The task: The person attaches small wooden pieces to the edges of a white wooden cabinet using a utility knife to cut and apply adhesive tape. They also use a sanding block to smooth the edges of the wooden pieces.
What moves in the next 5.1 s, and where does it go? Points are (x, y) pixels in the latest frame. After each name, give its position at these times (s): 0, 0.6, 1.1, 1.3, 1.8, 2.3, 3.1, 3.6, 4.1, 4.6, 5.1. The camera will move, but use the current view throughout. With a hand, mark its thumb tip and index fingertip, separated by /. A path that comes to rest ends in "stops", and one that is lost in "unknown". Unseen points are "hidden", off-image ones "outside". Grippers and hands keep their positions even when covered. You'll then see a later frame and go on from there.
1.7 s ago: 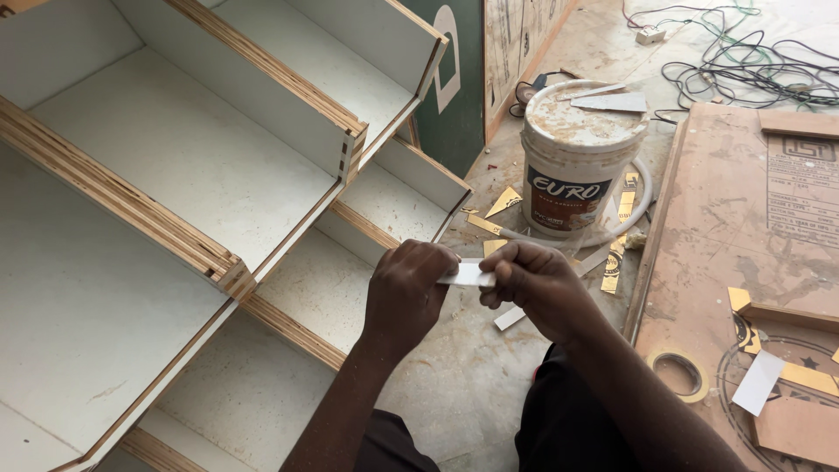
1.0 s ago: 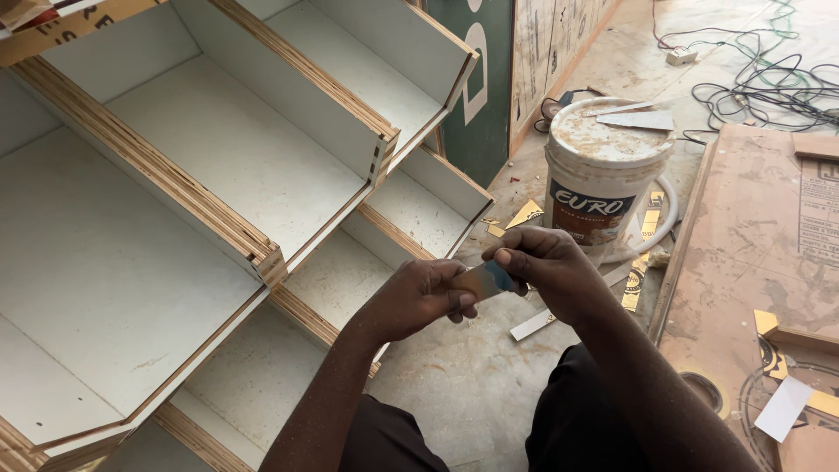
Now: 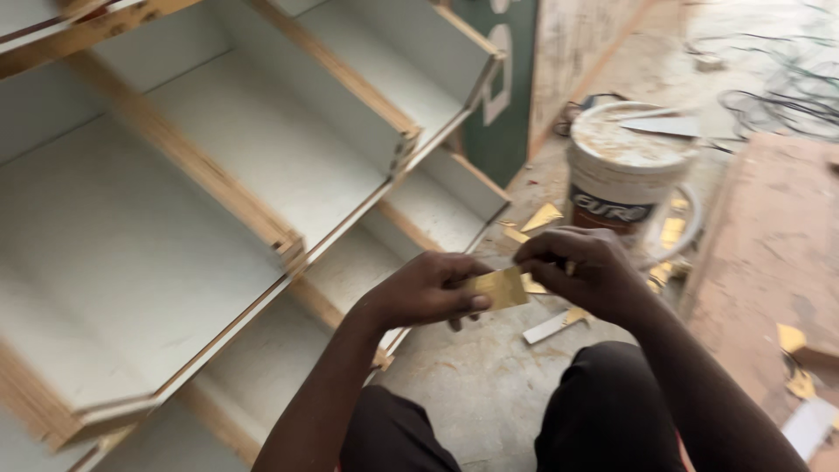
small gold laminate strip with white back: (496, 290) (483, 237) (385, 261) (345, 301) (279, 316) (283, 309) (292, 301) (292, 293) stops
left hand: (488, 302)/(497, 283) (476, 208)/(461, 194) (398, 249)/(373, 226) (352, 295)/(332, 263) (261, 329)/(255, 335) (249, 334)/(246, 344) (266, 335)/(256, 334) (278, 330)/(264, 335) (276, 333)/(259, 338) (257, 340)/(254, 340) (258, 339)/(257, 339)
right hand: (531, 267)/(525, 254) (497, 242)/(500, 231) (407, 280)/(409, 270) (367, 310)/(365, 300) (301, 309)/(305, 302) (299, 303)/(306, 296) (304, 301)/(307, 295) (298, 300)/(305, 293) (303, 306)/(300, 293) stops

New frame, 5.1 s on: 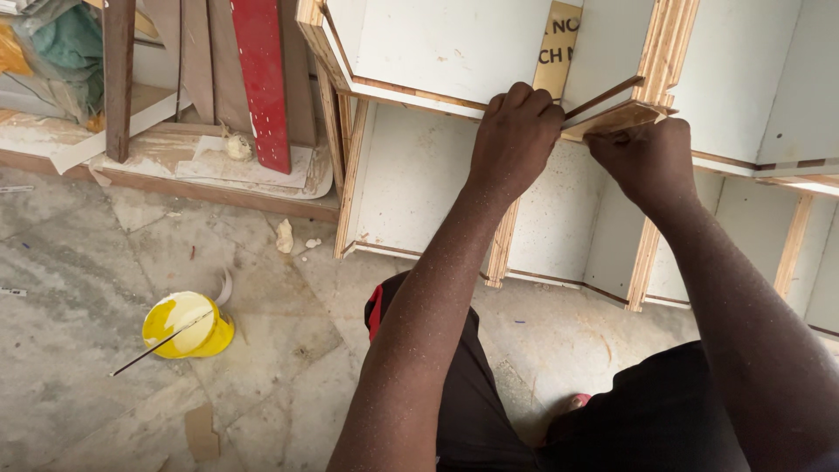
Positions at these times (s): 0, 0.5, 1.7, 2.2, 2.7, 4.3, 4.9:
small gold laminate strip with white back: (613, 121) (615, 121) (606, 127) (603, 130) (597, 133) (646, 251) outside
left hand: (553, 126)/(552, 125) (548, 132)/(549, 125) (547, 139)/(553, 127) (555, 136)/(554, 132) (556, 138)/(554, 133) (645, 226)/(639, 223) unknown
right hand: (592, 141)/(602, 131) (596, 139)/(606, 133) (591, 143)/(603, 149) (589, 143)/(603, 159) (591, 146)/(606, 165) (678, 240)/(673, 233) outside

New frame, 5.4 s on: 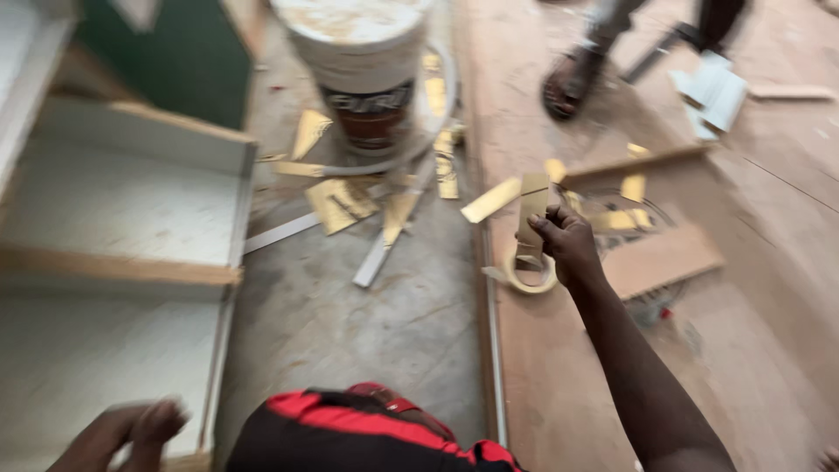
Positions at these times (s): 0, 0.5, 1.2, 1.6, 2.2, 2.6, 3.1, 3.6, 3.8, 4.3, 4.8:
gold laminate strip with black line and white back: (532, 220) (192, 400) outside outside outside outside outside outside outside outside outside
left hand: (168, 419)/(171, 403) outside/(179, 471) outside outside outside outside outside outside outside outside outside
right hand: (534, 219)/(534, 219) (206, 376)/(215, 368) outside/(197, 466) outside outside outside outside unknown

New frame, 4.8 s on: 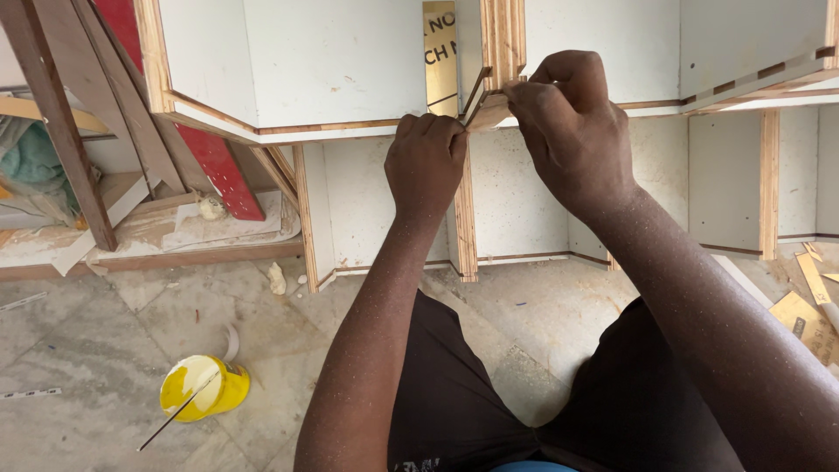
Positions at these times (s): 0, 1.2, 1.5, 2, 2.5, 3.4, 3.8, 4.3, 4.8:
left hand: (461, 130)/(453, 135) (456, 142)/(452, 123) (474, 138)/(459, 119) (477, 134)/(463, 126) (480, 134)/(463, 124) (468, 135)/(461, 131) (485, 136)/(461, 123) stops
right hand: (511, 99)/(522, 91) (521, 89)/(534, 88) (519, 91)/(532, 89) (526, 99)/(546, 72) (525, 108)/(552, 85) (525, 103)/(548, 89) (517, 104)/(541, 95) (515, 107)/(536, 98) (514, 110)/(536, 100)

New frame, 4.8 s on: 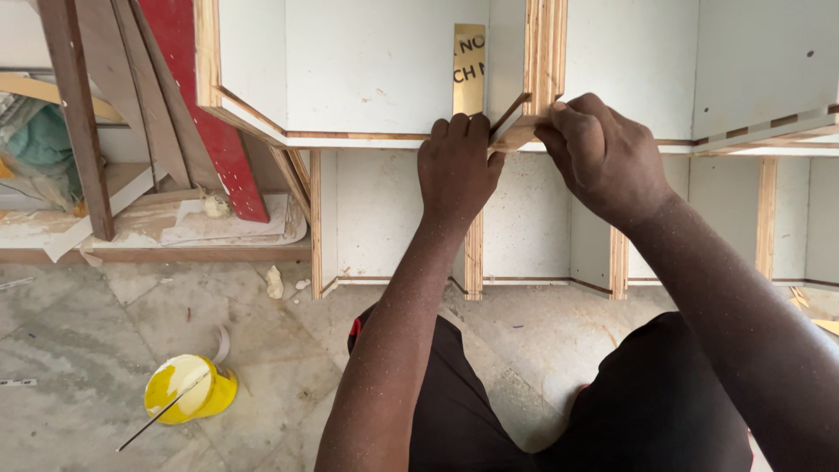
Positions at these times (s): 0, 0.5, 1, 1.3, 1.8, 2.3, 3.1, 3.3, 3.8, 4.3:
gold laminate strip with black line and white back: (518, 134) (520, 135) (525, 138) (523, 138) (519, 139) (521, 143) (759, 202) (748, 232) (688, 227) (649, 197)
left hand: (499, 151)/(481, 135) (498, 154)/(481, 141) (500, 152)/(484, 144) (500, 154)/(484, 146) (501, 156)/(484, 146) (502, 158)/(484, 148) (663, 246)/(647, 231) (678, 229)/(668, 225) (630, 200)/(630, 197) (612, 160)/(613, 172)
right hand: (538, 126)/(562, 118) (544, 131)/(567, 92) (545, 131)/(595, 75) (542, 132)/(581, 113) (541, 133)/(581, 118) (542, 138)/(576, 121) (813, 223)/outside (787, 268)/(821, 252) (708, 268)/(731, 250) (674, 240)/(694, 240)

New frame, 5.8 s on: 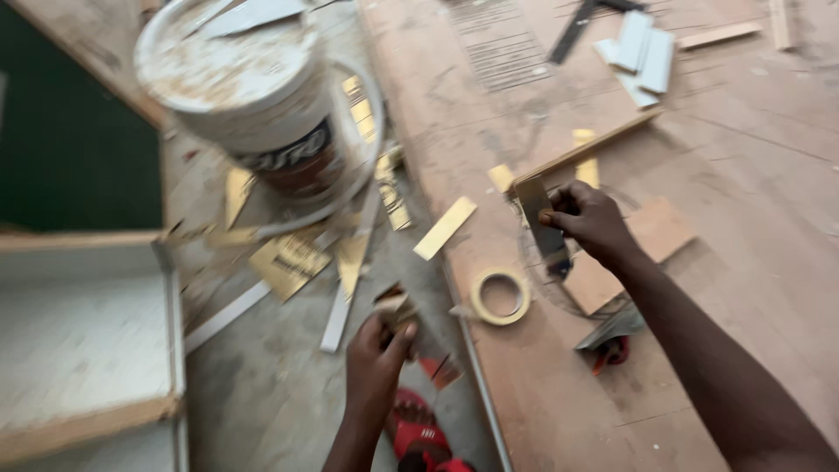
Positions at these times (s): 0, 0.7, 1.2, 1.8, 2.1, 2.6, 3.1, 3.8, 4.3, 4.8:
gold laminate strip with black line and white back: (419, 337) outside outside outside outside outside outside (365, 325) (372, 313) (437, 266)
long gold laminate strip: (544, 227) outside outside outside outside outside (417, 415) (551, 223) stops
short gold laminate strip: (586, 157) (586, 157) (586, 157) (586, 157) (586, 157) (586, 157) (586, 157) (586, 157) (579, 144) (657, 136)
left hand: (409, 329)/(407, 326) outside outside outside outside outside outside/(295, 467) (354, 320)/(348, 309) (365, 308)/(363, 301) (425, 257)/(430, 251)
right hand: (543, 217)/(549, 207) outside/(401, 438) outside outside outside outside (415, 386)/(420, 360) (581, 173)/(587, 174) (572, 173)/(592, 176) (676, 160)/(684, 159)

